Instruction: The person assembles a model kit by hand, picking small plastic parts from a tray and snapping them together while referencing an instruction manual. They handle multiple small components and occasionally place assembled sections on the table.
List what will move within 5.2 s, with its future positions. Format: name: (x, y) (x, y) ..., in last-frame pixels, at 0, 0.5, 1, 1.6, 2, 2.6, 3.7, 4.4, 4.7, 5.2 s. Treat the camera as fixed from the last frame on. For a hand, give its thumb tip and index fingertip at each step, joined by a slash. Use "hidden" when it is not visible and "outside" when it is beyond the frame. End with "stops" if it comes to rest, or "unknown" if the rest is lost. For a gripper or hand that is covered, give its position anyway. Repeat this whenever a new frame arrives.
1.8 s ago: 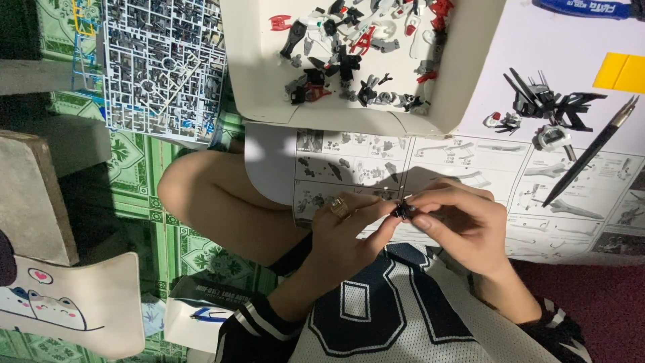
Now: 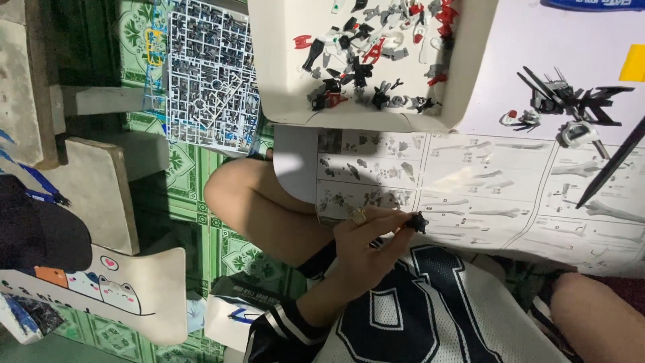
small black model subassembly: (417, 222) (417, 225) (412, 223) (419, 214) (421, 218) (428, 239) (424, 238) (422, 240) (418, 240) (425, 242)
left hand: (412, 231)/(414, 214) (412, 234)/(412, 213) (404, 237)/(405, 220) (405, 227)/(409, 217) (394, 226)/(397, 211) (413, 257)/(411, 244) (408, 248)/(414, 233) (407, 248)/(411, 233) (409, 249)/(409, 236) (414, 253)/(413, 244)

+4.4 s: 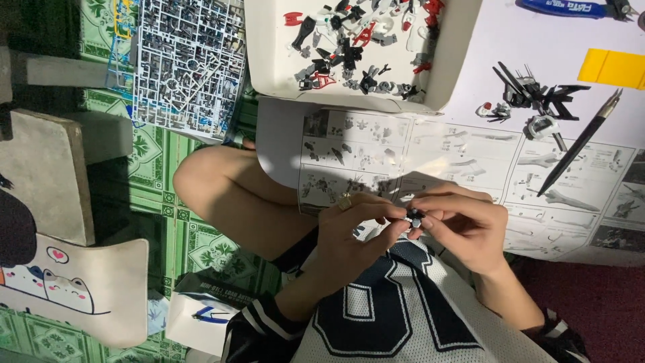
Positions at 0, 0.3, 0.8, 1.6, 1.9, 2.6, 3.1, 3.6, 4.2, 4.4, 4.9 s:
left hand: (402, 223)/(406, 208) (402, 226)/(402, 213) (407, 230)/(407, 220) (409, 227)/(408, 218) (407, 232)/(408, 223) (395, 231)/(393, 222) (393, 231)/(394, 226) (398, 224)/(399, 219) (398, 229)/(404, 223) (394, 227)/(400, 222) (400, 214)/(401, 205)
right hand: (419, 220)/(413, 207) (419, 221)/(412, 211) (430, 217)/(418, 207) (431, 215)/(419, 210) (427, 222)/(415, 216) (407, 229)/(400, 213) (410, 235)/(400, 221) (417, 233)/(407, 219) (410, 238)/(401, 222) (407, 235)/(401, 220) (410, 218)/(413, 201)

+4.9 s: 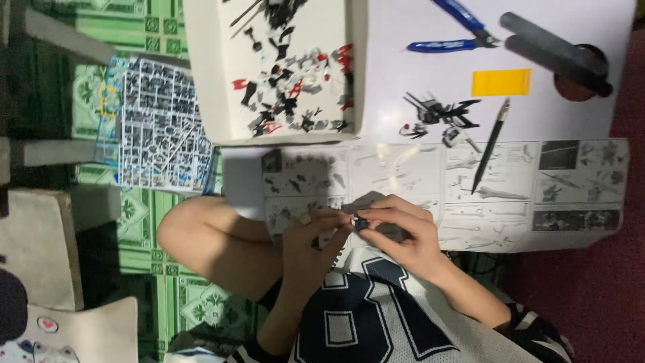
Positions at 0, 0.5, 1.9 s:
small black model subassembly: (360, 222) (354, 219) (333, 219)
left hand: (350, 227)/(351, 219) (348, 222)/(351, 215) (329, 228)/(327, 213)
right hand: (361, 230)/(360, 214) (362, 220)/(357, 211) (453, 130)/(444, 105)

